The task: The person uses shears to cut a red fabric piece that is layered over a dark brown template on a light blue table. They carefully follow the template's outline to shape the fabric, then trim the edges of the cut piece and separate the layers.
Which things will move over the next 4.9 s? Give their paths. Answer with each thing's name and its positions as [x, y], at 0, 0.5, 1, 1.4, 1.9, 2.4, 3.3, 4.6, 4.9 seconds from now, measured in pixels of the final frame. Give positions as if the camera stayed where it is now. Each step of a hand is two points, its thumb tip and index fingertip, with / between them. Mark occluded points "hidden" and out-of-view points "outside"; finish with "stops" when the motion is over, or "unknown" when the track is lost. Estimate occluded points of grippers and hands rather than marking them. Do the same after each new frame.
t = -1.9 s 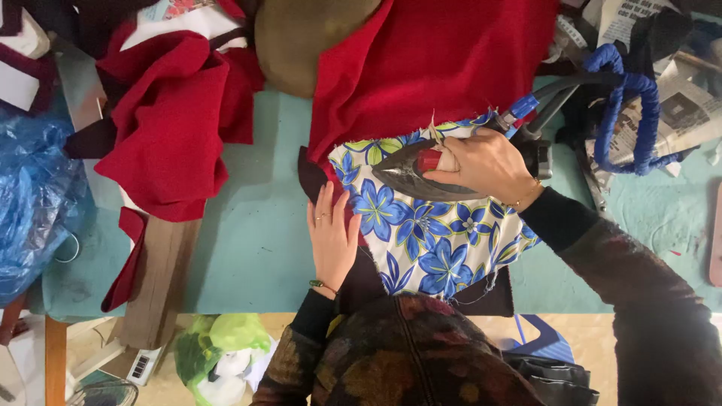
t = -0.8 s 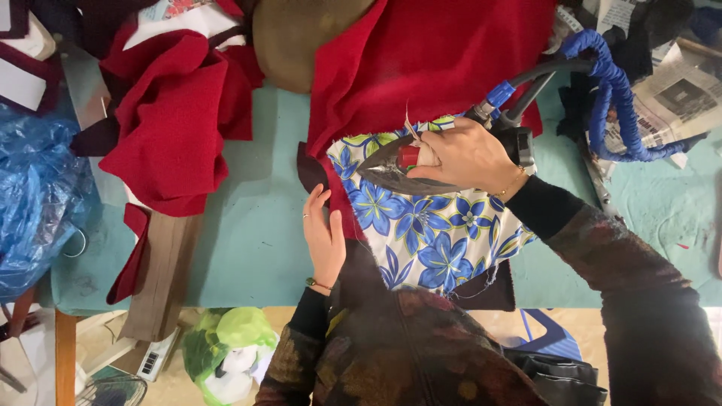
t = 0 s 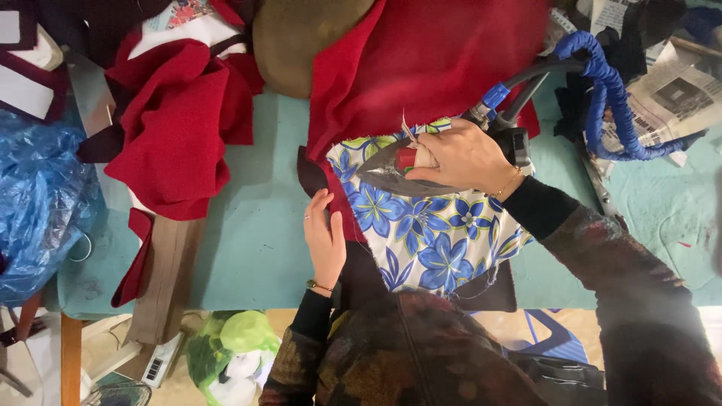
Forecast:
steam iron: [432, 168] [433, 168] [432, 169] [430, 166] [431, 167] [431, 167] [430, 166] [455, 171] [454, 167]
left hand: [335, 211]/[333, 197] [336, 212]/[335, 197] [335, 211]/[335, 198] [336, 211]/[335, 197] [336, 211]/[335, 198] [336, 211]/[336, 198] [337, 211]/[335, 198] [364, 168]/[357, 151] [361, 157]/[356, 143]
right hand: [401, 176]/[431, 151] [403, 177]/[426, 149] [406, 182]/[430, 150] [401, 170]/[428, 150] [405, 177]/[426, 147] [404, 183]/[427, 149] [402, 174]/[425, 149] [435, 187]/[450, 148] [432, 177]/[455, 144]

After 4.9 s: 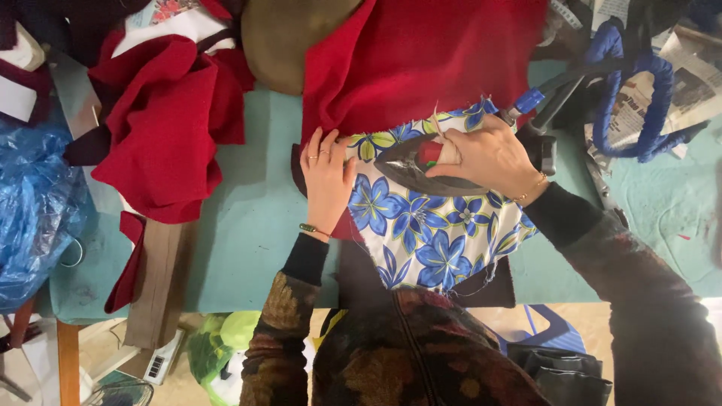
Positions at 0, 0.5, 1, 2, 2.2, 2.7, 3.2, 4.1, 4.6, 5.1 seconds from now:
steam iron: [449, 165] [448, 159] [455, 160] [599, 297] [686, 309] outside outside outside stops
blue floral pressing cloth: [430, 222] [430, 222] [430, 222] [431, 202] [434, 199] [489, 214] [580, 245] outside [709, 128] [709, 128]
large tailor's shears: [601, 189] [601, 189] [601, 189] [601, 189] [601, 189] [601, 189] [601, 189] [601, 189] [606, 213] [604, 212]
left hand: [355, 154]/[349, 140] [350, 154]/[343, 137] [349, 153]/[342, 138] [352, 156]/[347, 147] [341, 156]/[342, 157] [448, 203]/[441, 198] [687, 274]/[682, 278] [408, 245]/[375, 227] [407, 256]/[380, 228] [473, 297]/[477, 259]
right hand: [427, 175]/[450, 141] [424, 172]/[446, 140] [427, 175]/[452, 142] [547, 278]/[552, 274] [634, 292]/[634, 290] outside outside outside [602, 235]/[623, 215] [590, 238]/[618, 226]

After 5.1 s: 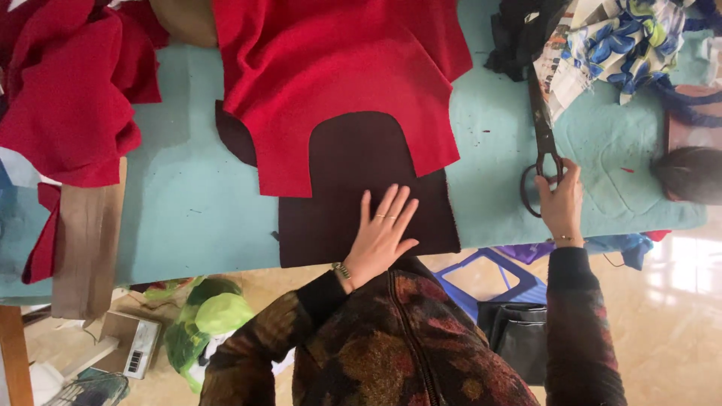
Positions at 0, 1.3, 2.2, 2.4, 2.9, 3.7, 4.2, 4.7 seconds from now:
large tailor's shears: [546, 147] [526, 151] [511, 148] [507, 146] [506, 146] [491, 235] [450, 234] [444, 233]
left hand: [419, 241]/[418, 200] [440, 200]/[448, 195] [443, 201]/[452, 192] [443, 201]/[451, 192] [445, 198]/[450, 194] [417, 208]/[412, 206] [411, 206]/[407, 206] [410, 207]/[406, 205]
right hand: [537, 176]/[562, 160] [553, 153]/[522, 156] [531, 150]/[497, 158] [529, 149]/[496, 151] [524, 139]/[504, 156] [503, 257]/[481, 245] [460, 255]/[434, 248] [455, 246]/[432, 244]

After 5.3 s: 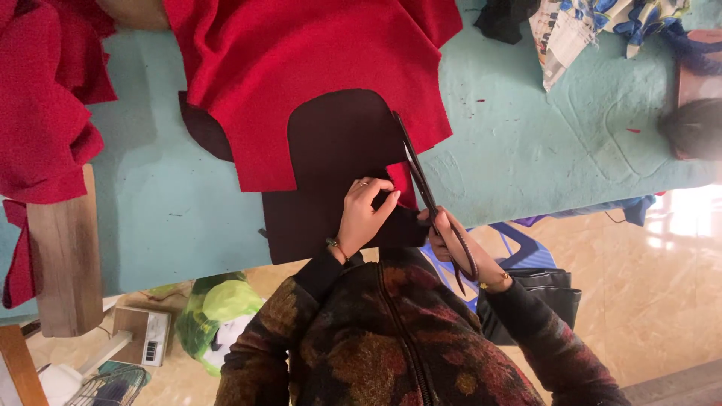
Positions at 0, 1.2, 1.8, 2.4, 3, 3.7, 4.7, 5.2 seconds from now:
large tailor's shears: [431, 205] [434, 179] [436, 171] [441, 171] [450, 162] [473, 173] [463, 132] [464, 121]
left hand: [398, 192]/[394, 192] [399, 193]/[395, 190] [399, 190]/[395, 188] [399, 190]/[396, 188] [398, 191]/[395, 189] [400, 192]/[397, 189] [387, 118]/[378, 113] [384, 117]/[379, 116]
right hand: [441, 211]/[419, 220] [438, 182]/[434, 203] [439, 174]/[444, 197] [448, 171]/[438, 192] [452, 159]/[468, 187] [491, 163]/[494, 204] [486, 107]/[490, 163] [478, 119]/[476, 145]

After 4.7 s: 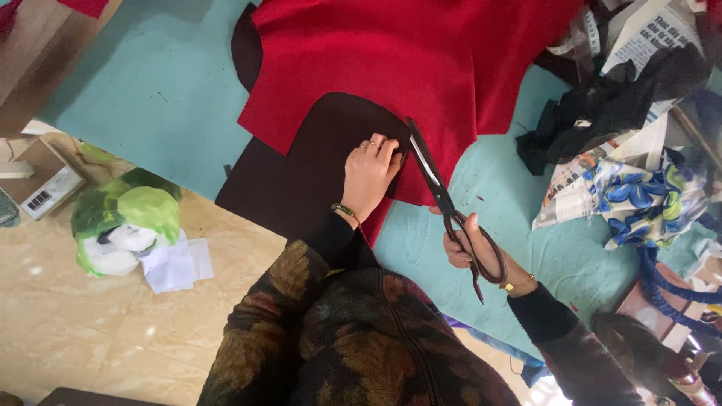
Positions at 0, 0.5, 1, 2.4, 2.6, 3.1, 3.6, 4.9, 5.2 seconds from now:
large tailor's shears: [449, 209] [456, 201] [470, 176] [467, 128] [467, 126] [455, 113] [454, 117] [317, 270] [257, 282]
left hand: [399, 154]/[395, 145] [398, 152]/[395, 148] [397, 149]/[394, 149] [401, 149]/[397, 151] [401, 149]/[398, 151] [403, 149]/[398, 151] [397, 150]/[395, 152] [256, 156]/[273, 112] [227, 114]/[249, 86]
right hand: [480, 201]/[452, 248] [468, 208]/[451, 227] [481, 181]/[468, 196] [478, 137]/[459, 134] [476, 129]/[457, 128] [465, 123]/[448, 118] [466, 126]/[450, 126] [333, 305]/[322, 275] [245, 311]/[255, 272]

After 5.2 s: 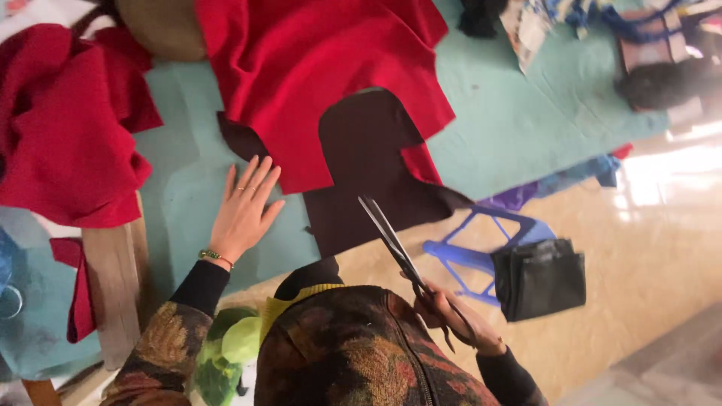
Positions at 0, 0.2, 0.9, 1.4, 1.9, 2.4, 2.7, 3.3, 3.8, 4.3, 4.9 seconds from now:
large tailor's shears: [415, 276] [389, 295] [327, 274] [224, 266] [223, 220] [235, 203] [234, 198] [232, 197] [240, 198] [238, 204] [427, 353]
left hand: [282, 200]/[279, 167] [283, 201]/[281, 175] [285, 195]/[297, 180] [287, 175]/[298, 177] [287, 183]/[306, 170] [298, 173]/[304, 171] [297, 171]/[304, 171] [287, 163]/[290, 170] [294, 170]/[298, 171] [294, 173]/[296, 169] [290, 198]/[321, 171]
right hand: [432, 296]/[403, 275] [404, 313]/[373, 294] [328, 283]/[302, 280] [226, 266]/[195, 278] [214, 217]/[195, 217] [231, 196]/[206, 196] [230, 190]/[205, 192] [233, 194]/[199, 198] [238, 189]/[211, 193] [231, 197]/[200, 201] [410, 348]/[391, 337]

